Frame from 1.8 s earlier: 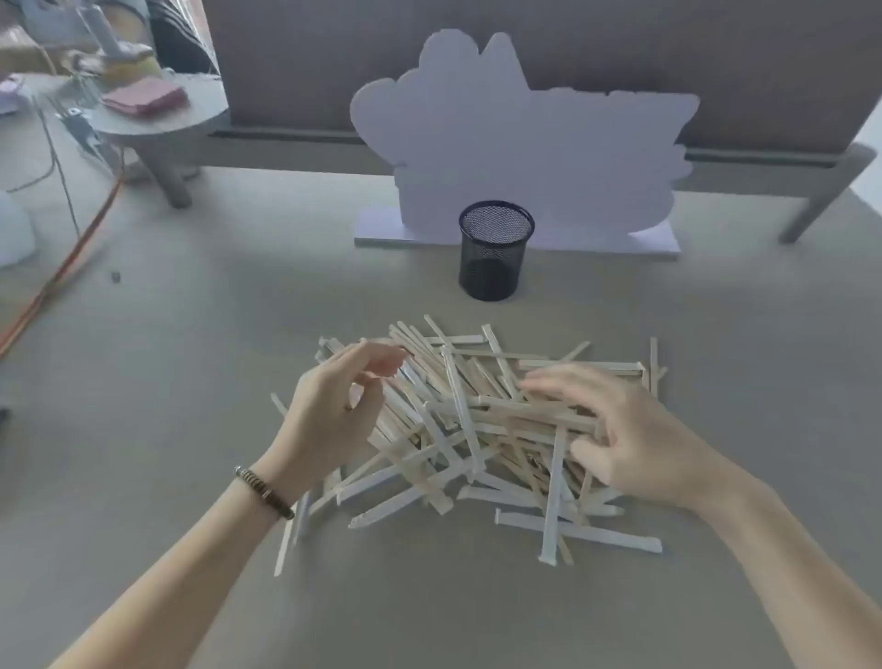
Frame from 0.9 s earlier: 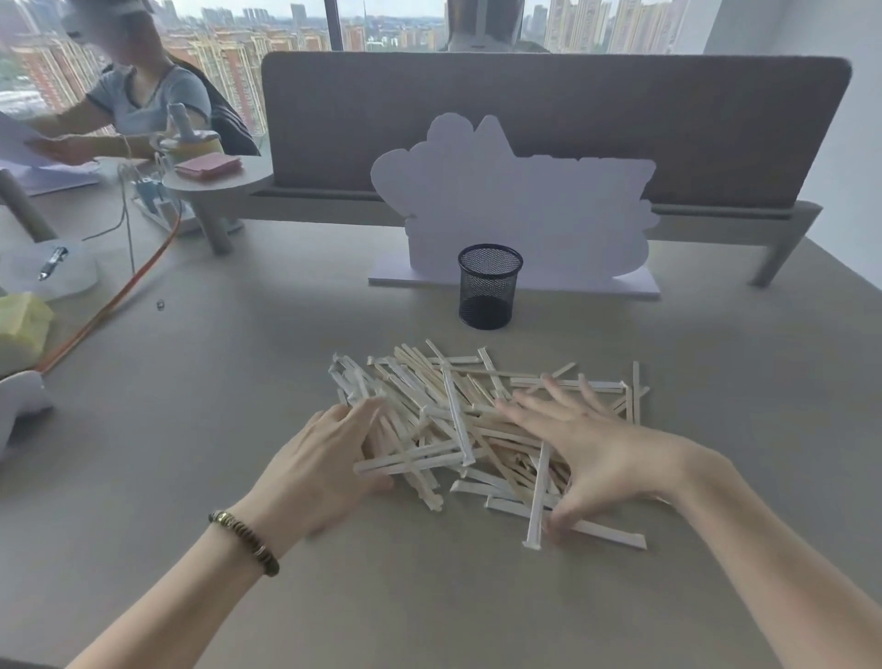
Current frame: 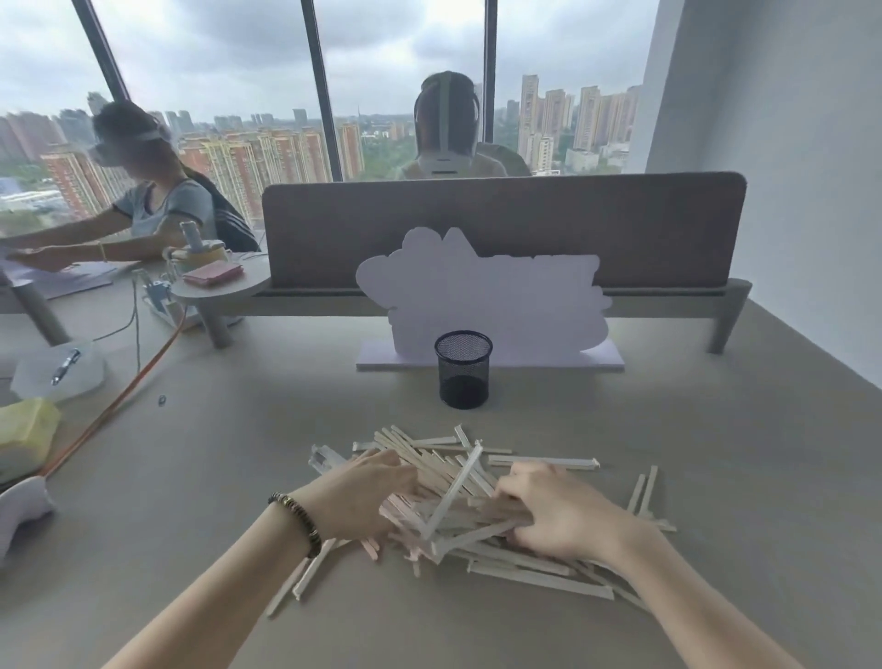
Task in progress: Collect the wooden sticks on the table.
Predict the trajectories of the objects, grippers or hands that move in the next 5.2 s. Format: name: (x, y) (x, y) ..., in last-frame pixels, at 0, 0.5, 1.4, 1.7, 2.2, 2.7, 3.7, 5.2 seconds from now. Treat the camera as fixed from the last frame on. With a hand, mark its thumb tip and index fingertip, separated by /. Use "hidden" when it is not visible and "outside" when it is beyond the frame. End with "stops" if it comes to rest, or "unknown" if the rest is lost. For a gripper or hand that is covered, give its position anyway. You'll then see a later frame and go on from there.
bunch of wooden sticks: (393, 497) (389, 509) (415, 414) (420, 404) (391, 376) (385, 454) (392, 462) (373, 443)
bunch of wooden sticks: (496, 513) (491, 517) (506, 403) (515, 384) (556, 381) (544, 441) (531, 463) (554, 463)
left hand: (388, 519)/(411, 489) (398, 523)/(401, 499) (410, 432)/(399, 437) (425, 421)/(399, 433) (416, 379)/(391, 437) (417, 403)/(404, 428) (429, 426)/(411, 448) (395, 404)/(390, 414)
right hand: (509, 522)/(490, 499) (506, 534)/(497, 516) (508, 428)/(514, 438) (500, 392)/(508, 415) (524, 376)/(546, 416) (496, 417)/(524, 434) (495, 429)/(511, 427) (526, 404)/(538, 457)

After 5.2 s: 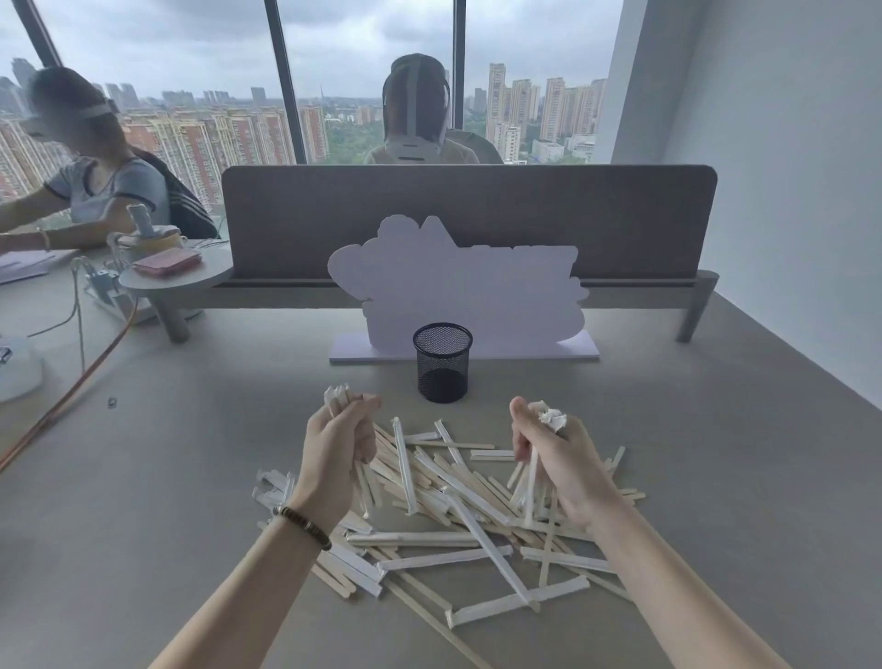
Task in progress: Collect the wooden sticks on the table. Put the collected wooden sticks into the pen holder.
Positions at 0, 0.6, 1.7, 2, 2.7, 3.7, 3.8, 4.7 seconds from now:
bunch of wooden sticks: (353, 444) (365, 458) (338, 375) (339, 356) (388, 315) (427, 332) (425, 331) (432, 337)
bunch of wooden sticks: (540, 458) (545, 458) (487, 304) (474, 318) (455, 338) (455, 346) (455, 346) (456, 339)
left hand: (375, 402)/(370, 413) (385, 420)/(378, 454) (339, 349)/(338, 370) (335, 330)/(332, 353) (384, 289)/(387, 304) (434, 320)/(413, 329) (440, 321)/(418, 330) (428, 322)/(423, 333)
right hand: (513, 399)/(524, 453) (520, 432)/(542, 464) (498, 281)/(496, 291) (477, 297)/(480, 308) (449, 294)/(466, 317) (514, 326)/(505, 334) (515, 329)/(506, 339) (461, 325)/(469, 337)

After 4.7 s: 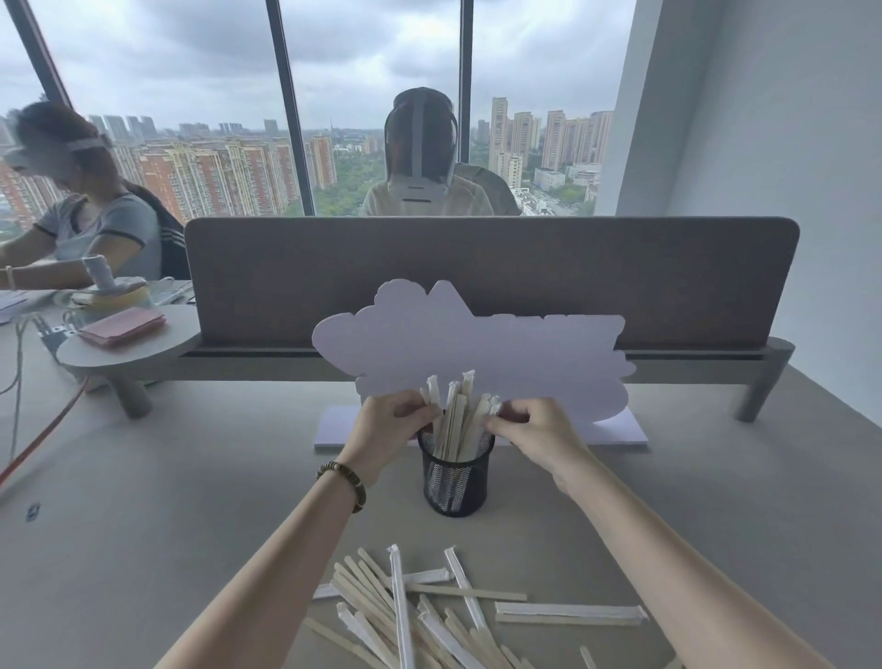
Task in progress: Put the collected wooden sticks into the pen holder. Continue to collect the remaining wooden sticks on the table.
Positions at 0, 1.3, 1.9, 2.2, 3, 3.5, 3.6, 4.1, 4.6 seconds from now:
bunch of wooden sticks: hidden hidden (432, 638) (434, 632) (428, 622) (445, 618) (449, 606) (411, 527) (361, 525)
bunch of wooden sticks: hidden hidden outside outside outside (599, 665) (590, 657) (582, 594) (615, 549)
left hand: (436, 410)/(430, 424) (410, 652)/(443, 544) outside/(449, 611) (429, 666)/(438, 609) (426, 649)/(431, 624) (431, 630)/(418, 621) (435, 624)/(438, 591) (424, 565)/(363, 603) (402, 513)/(385, 566)
right hand: (479, 416)/(489, 430) outside/(573, 578) outside outside/(585, 617) outside outside outside (597, 610)/(607, 637) (583, 543)/(624, 610)

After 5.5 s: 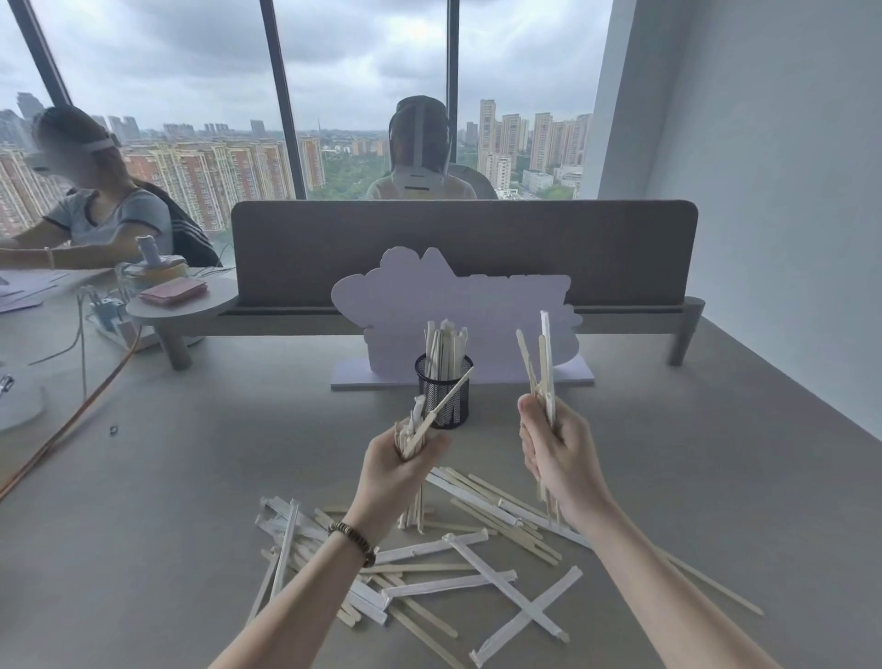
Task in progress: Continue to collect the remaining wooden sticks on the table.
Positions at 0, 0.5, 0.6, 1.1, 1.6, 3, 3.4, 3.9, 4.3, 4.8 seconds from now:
bunch of wooden sticks: (412, 459) (407, 466) (407, 467) (409, 468) (409, 466) (386, 474) (395, 472) (390, 470) (384, 470) (397, 477)
bunch of wooden sticks: (544, 411) (529, 442) (531, 442) (534, 455) (547, 451) (552, 480) (548, 482) (547, 481) (555, 476) (543, 478)
left hand: (444, 440)/(432, 463) (430, 427)/(433, 454) (429, 430)/(427, 447) (439, 440)/(430, 481) (437, 442)/(416, 458) (421, 423)/(410, 453) (431, 435)/(418, 439) (405, 443)/(421, 440) (411, 425)/(386, 456) (425, 437)/(409, 454)
right hand: (521, 397)/(538, 435) (493, 429)/(527, 455) (493, 433)/(530, 457) (502, 442)/(534, 485) (521, 430)/(534, 459) (516, 437)/(529, 449) (510, 441)/(537, 471) (511, 440)/(531, 474) (528, 422)/(555, 460) (512, 438)/(531, 472)

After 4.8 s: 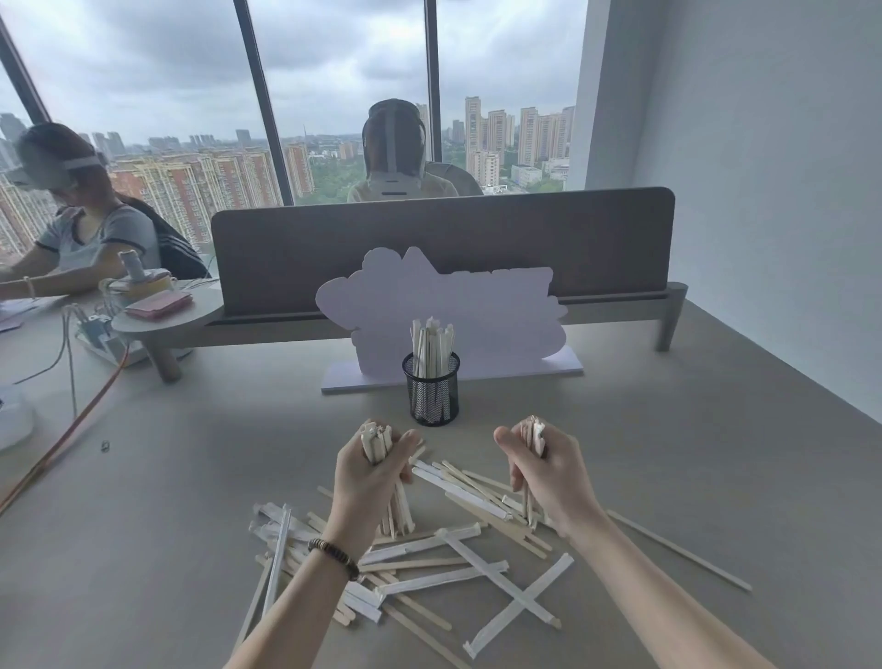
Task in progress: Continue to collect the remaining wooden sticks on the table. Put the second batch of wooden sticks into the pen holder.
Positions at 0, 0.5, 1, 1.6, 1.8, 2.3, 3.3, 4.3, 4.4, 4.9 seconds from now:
bunch of wooden sticks: (386, 476) (362, 437) (348, 365) (365, 334) (363, 338) (373, 334) (420, 364) stops
bunch of wooden sticks: (531, 469) (534, 417) (497, 327) (452, 332) (448, 355) (448, 357) (444, 365) stops
left hand: (412, 435)/(397, 453) (373, 378)/(355, 404) (336, 328)/(341, 318) (358, 304)/(358, 315) (355, 308)/(358, 314) (363, 305)/(363, 318) (421, 350)/(419, 358) (380, 413)/(396, 399) (379, 420)/(394, 408) (313, 474)/(292, 472)
right hand: (497, 431)/(517, 463) (517, 373)/(510, 387) (490, 296)/(475, 301) (448, 310)/(445, 323) (437, 336)/(455, 347) (445, 331)/(452, 328) (525, 338)/(523, 320) (581, 458)/(583, 454) (597, 482)/(599, 470) (659, 535)/(641, 537)

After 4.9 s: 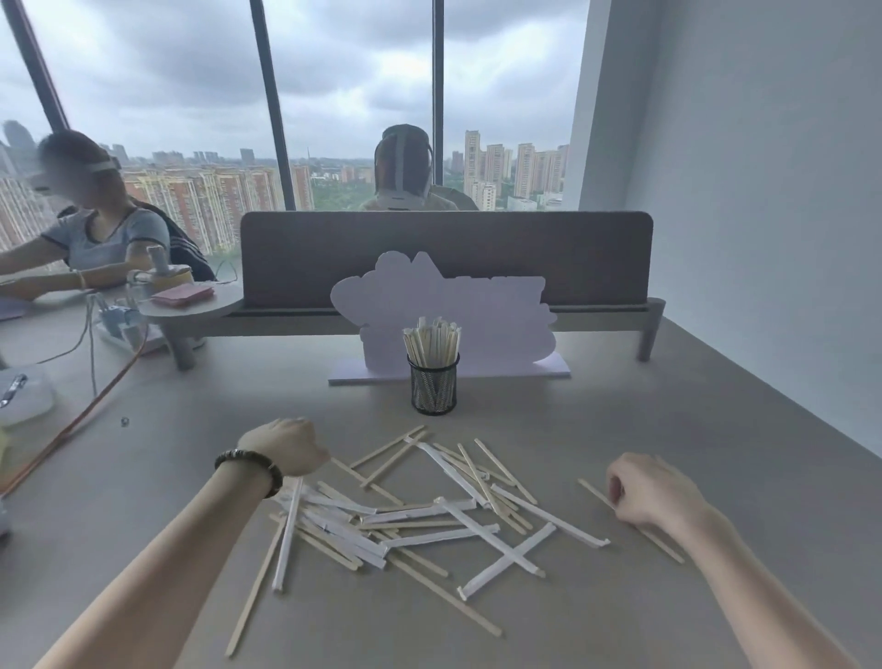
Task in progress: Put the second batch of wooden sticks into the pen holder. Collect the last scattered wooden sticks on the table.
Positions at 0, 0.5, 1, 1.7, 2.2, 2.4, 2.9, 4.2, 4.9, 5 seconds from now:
bunch of wooden sticks: (328, 524) (328, 526) (351, 510) (336, 495) (351, 489) (354, 489) (358, 468) (379, 410) (369, 384) (373, 388)
bunch of wooden sticks: (485, 486) (490, 487) (468, 484) (455, 480) (449, 475) (450, 476) (450, 473) (453, 434) (483, 376) (484, 376)
left hand: (327, 443)/(306, 443) (343, 490)/(297, 503) (394, 488)/(346, 501) (344, 476)/(340, 462) (357, 477)/(347, 462) (386, 472)/(357, 469) (355, 470)/(356, 462) (392, 421)/(371, 448) (398, 371)/(373, 418) (401, 374)/(376, 421)
right hand: (633, 506)/(617, 508) (500, 468)/(513, 482) (429, 522)/(460, 458) (465, 501)/(459, 473) (466, 496)/(460, 476) (469, 494)/(464, 480) (468, 489)/(459, 475) (467, 446)/(465, 440) (475, 372)/(480, 401) (479, 374)/(479, 402)

